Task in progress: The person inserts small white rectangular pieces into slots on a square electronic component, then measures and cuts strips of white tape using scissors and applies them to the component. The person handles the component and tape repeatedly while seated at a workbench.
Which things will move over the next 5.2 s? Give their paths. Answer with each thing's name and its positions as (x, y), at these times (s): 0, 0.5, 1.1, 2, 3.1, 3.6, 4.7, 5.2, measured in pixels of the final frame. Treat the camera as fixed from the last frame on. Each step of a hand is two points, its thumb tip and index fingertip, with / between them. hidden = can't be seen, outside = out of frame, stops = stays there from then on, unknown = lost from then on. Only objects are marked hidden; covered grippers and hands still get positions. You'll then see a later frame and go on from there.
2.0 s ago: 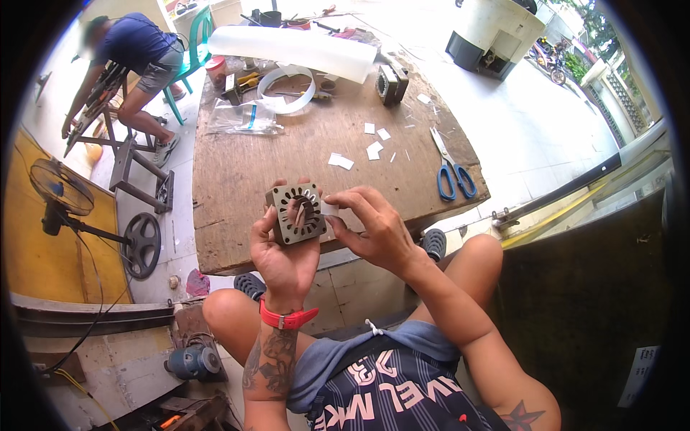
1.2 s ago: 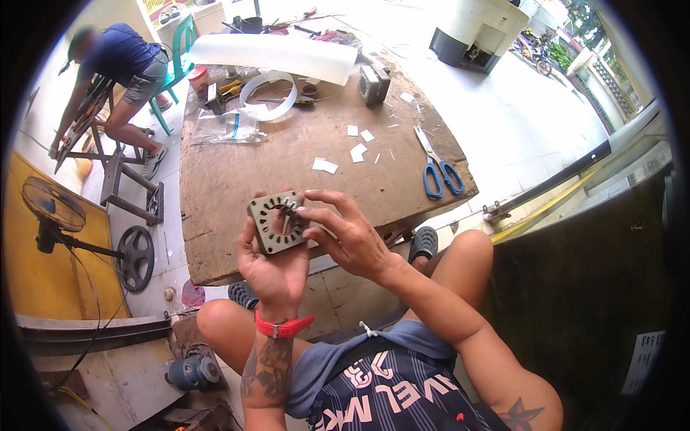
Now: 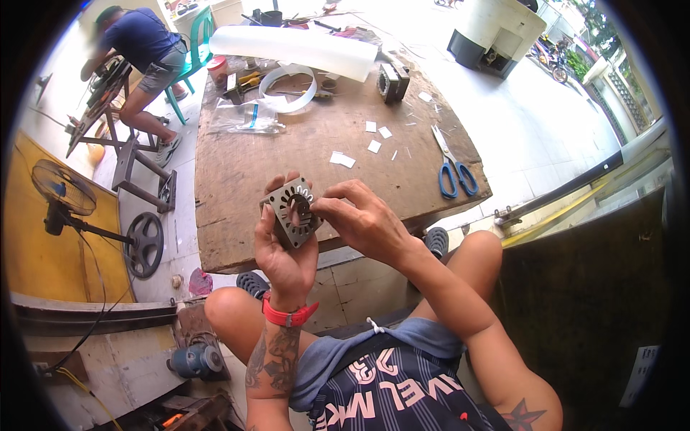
square slotted metal stator core: (293, 211) (282, 210) (284, 210) (285, 210) (271, 210) (281, 212) (275, 200) (286, 203)
small white rectangular piece: (347, 162) (347, 162) (321, 192) (309, 202) hidden hidden hidden hidden
small white rectangular piece: (336, 157) (336, 157) (336, 157) (336, 157) (335, 206) (312, 208) hidden hidden
left hand: (261, 209)/(280, 176) (240, 208)/(265, 177) (239, 207)/(269, 175) (245, 210)/(267, 179) (281, 205)/(251, 175) (267, 203)/(259, 175) (230, 205)/(259, 173) (254, 203)/(269, 170)
right hand: (328, 217)/(315, 204) (321, 214)/(319, 192) (327, 196)/(325, 182) (311, 224)/(307, 203) (338, 213)/(335, 197) (317, 219)/(312, 203) (368, 148)/(376, 143) (358, 153)/(369, 147)

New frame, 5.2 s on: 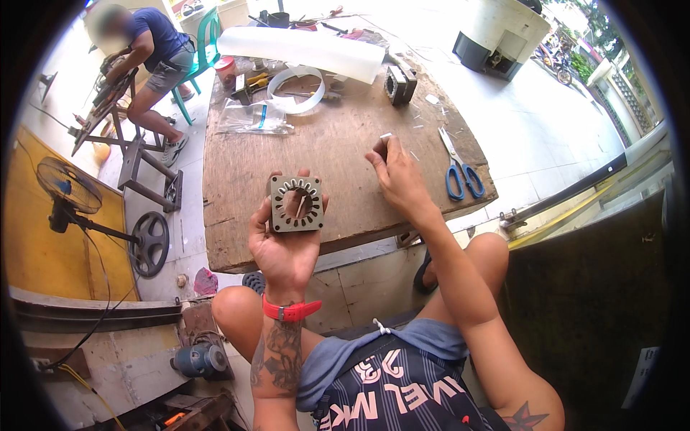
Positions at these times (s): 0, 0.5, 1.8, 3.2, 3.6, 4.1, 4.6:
small white rectangular piece: (385, 137) (338, 187) hidden hidden hidden hidden hidden
small white rectangular piece: (383, 149) (383, 149) (379, 153) (323, 196) hidden hidden hidden
small white rectangular piece: (391, 136) (391, 136) (391, 136) (391, 136) (386, 138) (333, 235) (333, 209)
left hand: (263, 203)/(279, 170) (269, 205)/(278, 173) (242, 199)/(274, 171) (261, 203)/(281, 172) (244, 202)/(271, 170) (242, 200)/(273, 174) (276, 205)/(287, 177)
right hand: (366, 154)/(377, 149) (342, 196)/(336, 179) (383, 156)/(390, 147) (328, 213)/(324, 188) (390, 137)/(391, 131) (340, 253)/(331, 237) (340, 214)/(337, 196)

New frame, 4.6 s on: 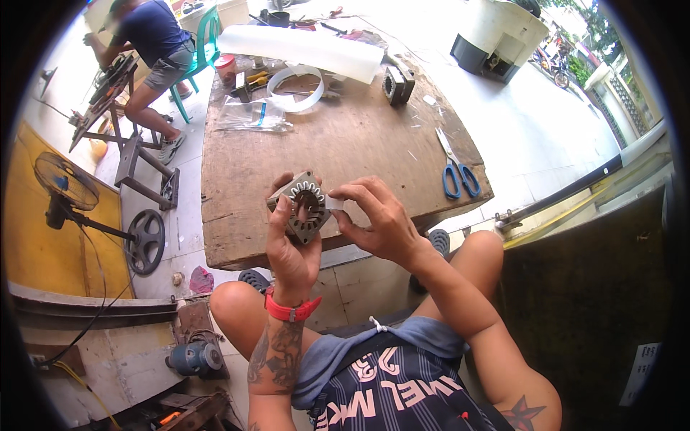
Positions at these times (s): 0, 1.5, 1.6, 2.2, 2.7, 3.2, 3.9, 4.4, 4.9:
square slotted metal stator core: (301, 207) (305, 205) (308, 205) (308, 150) stops
long white insulation strip: (295, 88) (295, 88) (295, 88) (295, 88) (314, 75) (337, 164) (294, 180) (301, 182) (320, 178)
left hand: (275, 200)/(287, 173) (261, 196)/(292, 173) (264, 194)/(296, 174) (321, 158)/(300, 115) (320, 70)/(317, 68) (331, 130)/(335, 127) (239, 66)/(239, 63) (156, 204)/(143, 195) (210, 232)/(203, 224)
right hand: (339, 210)/(335, 192) (326, 236)/(325, 202) (330, 230)/(335, 195) (448, 181)/(457, 172) (448, 177)/(457, 161) (347, 228)/(345, 225) (352, 275)/(348, 267) (408, 161)/(412, 144) (412, 189)/(413, 165)

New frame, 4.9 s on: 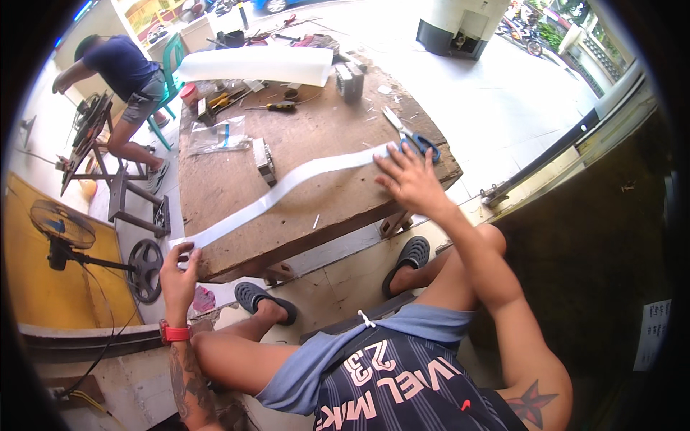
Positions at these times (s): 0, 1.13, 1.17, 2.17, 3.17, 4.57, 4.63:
long white insulation strip: (286, 185) (343, 166) (342, 166) (328, 177) (345, 182) (339, 198) (339, 198)
blue-handled scissors: (412, 138) (400, 113) stops
left hand: (195, 250)/(189, 244) (287, 215)/(275, 199) (286, 214)/(274, 199) (248, 242)/(233, 225) (283, 251)/(273, 226) (255, 281)/(258, 245) (256, 284)/(258, 245)
right hand: (378, 180)/(376, 157) outside outside (345, 197)/(343, 172) (309, 254)/(303, 233) (297, 243)/(275, 238) (297, 243)/(274, 239)

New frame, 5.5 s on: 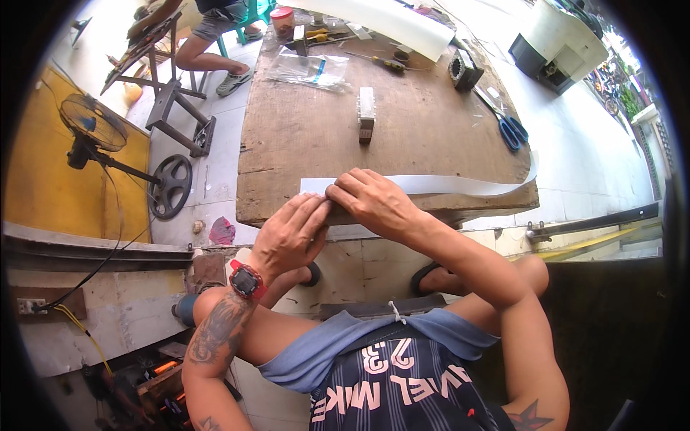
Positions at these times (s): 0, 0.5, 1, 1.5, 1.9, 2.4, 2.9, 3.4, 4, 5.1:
long white insulation strip: (426, 184) (428, 186) (432, 187) (437, 185) (434, 185) (431, 186) (438, 188) (409, 183) (395, 189) (367, 187)
left hand: (319, 229)/(327, 201) (320, 231)/(332, 195) (329, 236)/(336, 197) (334, 230)/(350, 194) (339, 226)/(360, 194) (353, 228)/(375, 192) (366, 231)/(387, 195) (336, 229)/(349, 191) (336, 231)/(357, 196) (322, 233)/(334, 196)
right hand: (347, 203)/(335, 190) (367, 208)/(350, 195) (382, 209)/(363, 196) (390, 206)/(371, 194) (398, 207)/(387, 197) (410, 206)/(398, 195) (423, 205)/(414, 194) (390, 201)/(372, 191) (398, 208)/(383, 197) (384, 207)/(367, 197)

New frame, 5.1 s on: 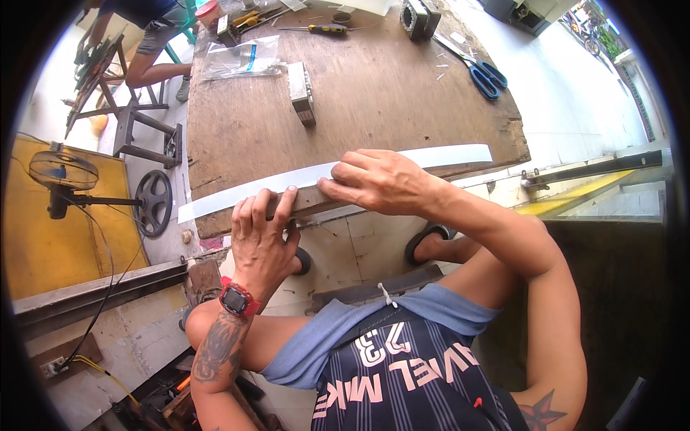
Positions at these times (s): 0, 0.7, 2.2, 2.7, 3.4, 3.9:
long white insulation strip: (326, 171) (331, 171) (324, 169) (331, 167) (342, 166) (342, 165)
left hand: (291, 228)/(291, 189) (313, 224)/(318, 184) (316, 217)/(316, 178) (314, 219)/(326, 178) (347, 213)/(354, 173) (359, 212)/(366, 171)
right hand: (347, 190)/(325, 183) (366, 187)/(344, 180) (352, 183)/(342, 171) (375, 186)/(352, 175) (397, 178)/(382, 169) (412, 176)/(392, 166)

